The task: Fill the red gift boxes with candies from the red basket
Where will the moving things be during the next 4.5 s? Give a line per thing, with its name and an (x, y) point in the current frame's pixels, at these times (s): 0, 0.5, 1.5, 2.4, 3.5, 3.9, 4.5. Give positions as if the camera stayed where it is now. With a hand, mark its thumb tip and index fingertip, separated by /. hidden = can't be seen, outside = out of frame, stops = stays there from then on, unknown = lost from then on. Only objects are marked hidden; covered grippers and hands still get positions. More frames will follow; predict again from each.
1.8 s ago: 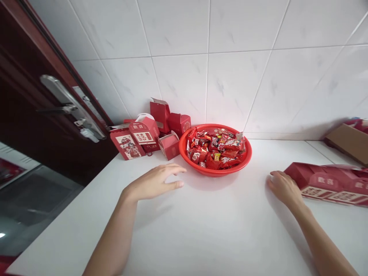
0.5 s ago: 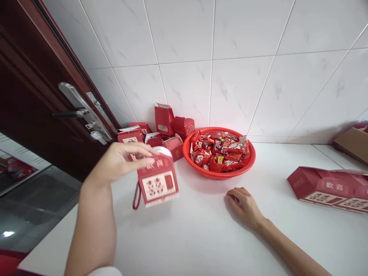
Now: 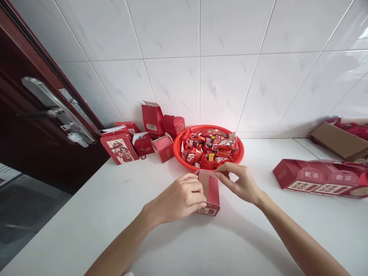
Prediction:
red gift box with cord handle: (207, 195) (206, 194) (199, 200) stops
bunch of red wrapped candies: hidden hidden hidden hidden (202, 151) (201, 146) (196, 140)
left hand: (207, 199)/(201, 207) (207, 202)/(199, 207) (194, 214)/(197, 179) (190, 169)/(190, 170) (205, 159)/(203, 151) (202, 150)/(200, 139) (196, 141)/(192, 135)
right hand: (217, 174)/(217, 180) (213, 190)/(223, 196) (225, 211)/(222, 193) (224, 152)/(224, 146) (208, 155)/(210, 143) (210, 150)/(212, 142) (221, 148)/(216, 141)

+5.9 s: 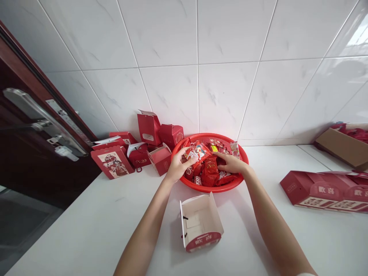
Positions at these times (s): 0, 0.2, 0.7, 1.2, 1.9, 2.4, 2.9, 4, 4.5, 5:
left hand: (198, 157)/(194, 148) (198, 157)/(195, 149) (197, 155)/(194, 148) (193, 151)/(189, 144) (193, 152)/(190, 145) (194, 153)/(191, 146) (196, 158)/(191, 149) (194, 155)/(189, 149) (196, 156)/(190, 150) (197, 158)/(190, 150)
right hand: (218, 167)/(209, 154) (218, 168)/(209, 156) (219, 155)/(212, 148) (220, 166)/(211, 160) (227, 145)/(224, 144) (214, 166)/(217, 158) (221, 143)/(225, 145) (226, 161)/(226, 163) (224, 148)/(225, 145) (224, 146)/(225, 139)

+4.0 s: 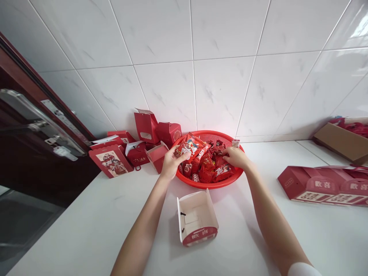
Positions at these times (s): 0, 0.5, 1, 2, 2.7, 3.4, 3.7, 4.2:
right hand: (223, 158)/(224, 160) (221, 145)/(222, 142) (221, 143)/(222, 136) (202, 155)/(201, 146) (196, 157)/(203, 156) (207, 147)/(213, 146) (209, 146)/(214, 146) (207, 150)/(209, 147)

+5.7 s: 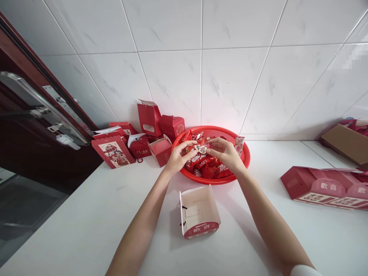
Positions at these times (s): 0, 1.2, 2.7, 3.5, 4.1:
bunch of red wrapped candies: (195, 150) (198, 145) (189, 140) (181, 137) (189, 141)
left hand: (198, 151)/(198, 143) (189, 145)/(185, 147) (180, 139)/(176, 141) (173, 137)/(170, 140) (182, 139)/(179, 140)
right hand: (205, 149)/(207, 144) (213, 146)/(213, 140) (207, 168)/(199, 159) (183, 152)/(184, 150) (206, 137)/(209, 136)

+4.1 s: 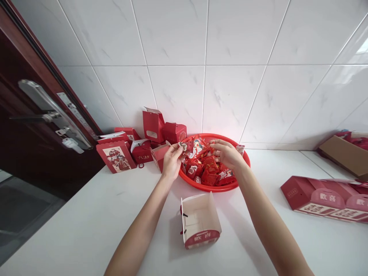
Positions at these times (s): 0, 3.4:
bunch of red wrapped candies: (192, 148) (208, 233)
left hand: (185, 147)/(181, 147) (202, 232)/(198, 236)
right hand: (208, 145)/(211, 144) (226, 217)/(222, 235)

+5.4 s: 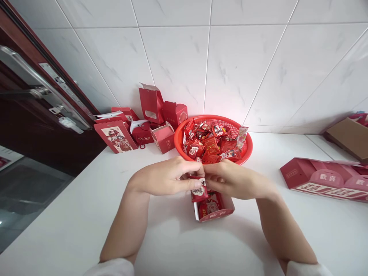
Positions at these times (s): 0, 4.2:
left hand: (203, 184)/(197, 187) (197, 186)/(205, 191)
right hand: (209, 181)/(207, 186) (210, 190)/(209, 199)

